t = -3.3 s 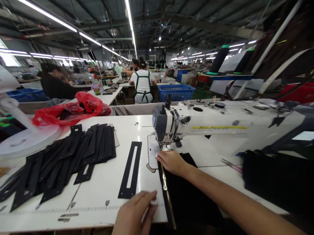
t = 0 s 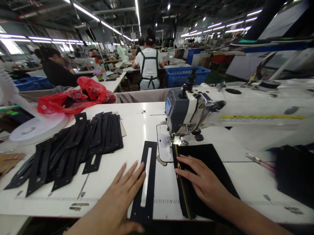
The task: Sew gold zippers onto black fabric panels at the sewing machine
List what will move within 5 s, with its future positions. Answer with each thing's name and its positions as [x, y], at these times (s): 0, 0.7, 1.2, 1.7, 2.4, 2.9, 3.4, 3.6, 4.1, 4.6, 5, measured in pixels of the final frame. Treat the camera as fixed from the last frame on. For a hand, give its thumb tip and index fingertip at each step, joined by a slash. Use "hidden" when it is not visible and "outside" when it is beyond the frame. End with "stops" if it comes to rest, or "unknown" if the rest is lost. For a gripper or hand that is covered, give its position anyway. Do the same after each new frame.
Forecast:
black fabric panel with gold zipper: [202, 180] [202, 178] [210, 179] [209, 168] [208, 167] [207, 173] [207, 168] [205, 160] [203, 152] stops
black slotted zipper frame strip: [146, 181] [156, 173] [187, 180] [183, 169] [179, 167] [182, 173] [182, 170] [182, 165] [181, 158] stops
left hand: [142, 230]/[150, 175] [143, 156]/[154, 152] [175, 163]/[183, 159] [175, 163]/[180, 159] [170, 161]/[177, 158] [175, 161]/[181, 157] [178, 162]/[180, 156] [177, 154]/[179, 150] [175, 152]/[179, 147] stops
right hand: [193, 174]/[176, 172] [184, 170]/[178, 152] [188, 173]/[180, 153] [185, 167]/[179, 148] [189, 166]/[184, 147] [191, 170]/[179, 151] [190, 167]/[177, 151] [190, 160]/[178, 144] [188, 158]/[176, 142] stops

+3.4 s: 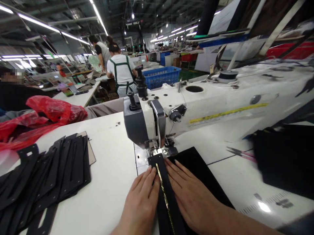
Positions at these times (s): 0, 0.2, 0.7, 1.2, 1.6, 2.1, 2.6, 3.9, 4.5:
black fabric panel with gold zipper: [192, 186] [189, 175] [185, 165] [185, 165] [185, 165] [185, 164] [188, 171] [188, 173] [186, 163]
black slotted zipper frame strip: [165, 196] [165, 188] [162, 178] [163, 178] [163, 178] [162, 178] [164, 185] [164, 181] [162, 170]
left hand: [157, 190]/[161, 177] [155, 178]/[160, 168] [154, 174]/[159, 164] [155, 173]/[160, 163] [155, 173]/[160, 163] [154, 172]/[159, 163] [153, 169]/[160, 161] [155, 180]/[162, 172] [153, 166]/[160, 161]
right hand: [174, 189]/[156, 171] [173, 179]/[156, 162] [171, 177]/[154, 159] [172, 176]/[155, 159] [171, 176]/[154, 159] [170, 175]/[154, 158] [167, 174]/[154, 158] [179, 214]/[163, 204] [172, 190]/[155, 185]

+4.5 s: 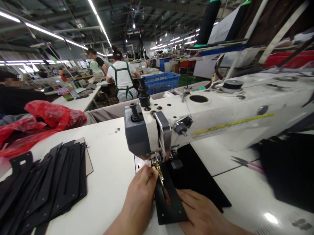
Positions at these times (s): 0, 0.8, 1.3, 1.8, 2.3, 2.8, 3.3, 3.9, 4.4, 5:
black fabric panel with gold zipper: [190, 176] [189, 186] [188, 186] [188, 183] [192, 178] [190, 173] [188, 166] [187, 158] [185, 158] [185, 154]
black slotted zipper frame strip: [164, 183] [164, 184] [166, 187] [166, 184] [165, 184] [163, 180] [161, 172] [160, 167] [158, 166] [160, 164]
left hand: [155, 179]/[162, 173] [150, 191]/[160, 174] [153, 185]/[161, 176] [153, 187]/[160, 176] [159, 197]/[165, 190] [158, 189]/[164, 183] [157, 176]/[162, 175] [155, 171]/[161, 168] [154, 185]/[160, 179] [153, 174]/[157, 168]
right hand: [176, 208]/[158, 201] [163, 166]/[161, 167] [163, 161]/[166, 166] [168, 165]/[165, 165] [179, 229]/[165, 219] [176, 215]/[162, 205] [168, 192]/[160, 193] [165, 177]/[159, 180] [168, 185]/[163, 185] [167, 175]/[156, 171]

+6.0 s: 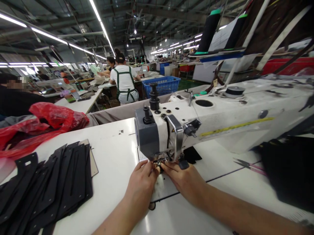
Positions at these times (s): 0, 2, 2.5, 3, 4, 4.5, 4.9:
black fabric panel with gold zipper: [189, 155] [193, 196] [195, 195] [203, 194] stops
black slotted zipper frame strip: [161, 164] [186, 164] [185, 164] [179, 161] [187, 154] [189, 156] [189, 156]
left hand: [158, 172]/[161, 172] [176, 234]/[176, 233] [218, 222]/[219, 200] [160, 176]/[163, 172] [159, 175]/[163, 170] [160, 174]/[163, 170] [161, 172]/[162, 172]

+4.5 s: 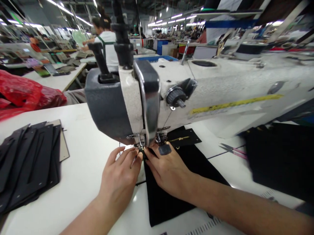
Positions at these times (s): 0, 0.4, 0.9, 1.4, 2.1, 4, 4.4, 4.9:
black fabric panel with gold zipper: [183, 180] [183, 177] [178, 178] [178, 178] [161, 193] [186, 200] [185, 186] [182, 191]
black slotted zipper frame strip: [173, 140] [173, 141] [173, 139] [172, 138] [154, 189] [147, 201] [154, 196] [151, 196]
left hand: [137, 160]/[142, 155] [140, 158]/[142, 158] [137, 156]/[141, 156] [135, 155]/[141, 157] [134, 165]/[139, 163] [133, 229]/[146, 226] [138, 179]/[145, 175] [135, 177]/[142, 170]
right hand: [149, 159]/[143, 155] [149, 157]/[142, 152] [148, 155]/[142, 153] [149, 153]/[142, 154] [153, 213]/[153, 182] [167, 143]/[163, 137] [176, 132]/[167, 132] [176, 143]/[170, 142]

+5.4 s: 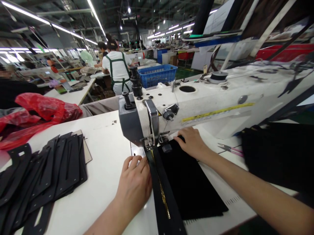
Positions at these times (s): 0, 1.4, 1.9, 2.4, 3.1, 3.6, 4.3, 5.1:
black fabric panel with gold zipper: [185, 181] [183, 180] [181, 175] [180, 171] [180, 169] [183, 170] stops
black slotted zipper frame strip: [162, 189] [162, 188] [161, 183] [161, 179] [159, 176] [160, 177] [157, 173] [160, 177]
left hand: [147, 173]/[153, 167] [145, 172]/[153, 159] [149, 177]/[156, 170] [152, 171]/[156, 166] [153, 188]/[159, 180] [154, 209]/[166, 195] [157, 209]/[166, 201] [160, 190]/[160, 174]
right hand: [176, 136]/[178, 139] [158, 160]/[152, 152] [164, 177]/[154, 163] [164, 173]/[154, 160] [161, 186]/[157, 177] [175, 214]/[166, 200] [169, 200]/[165, 201] [171, 209]/[164, 197]

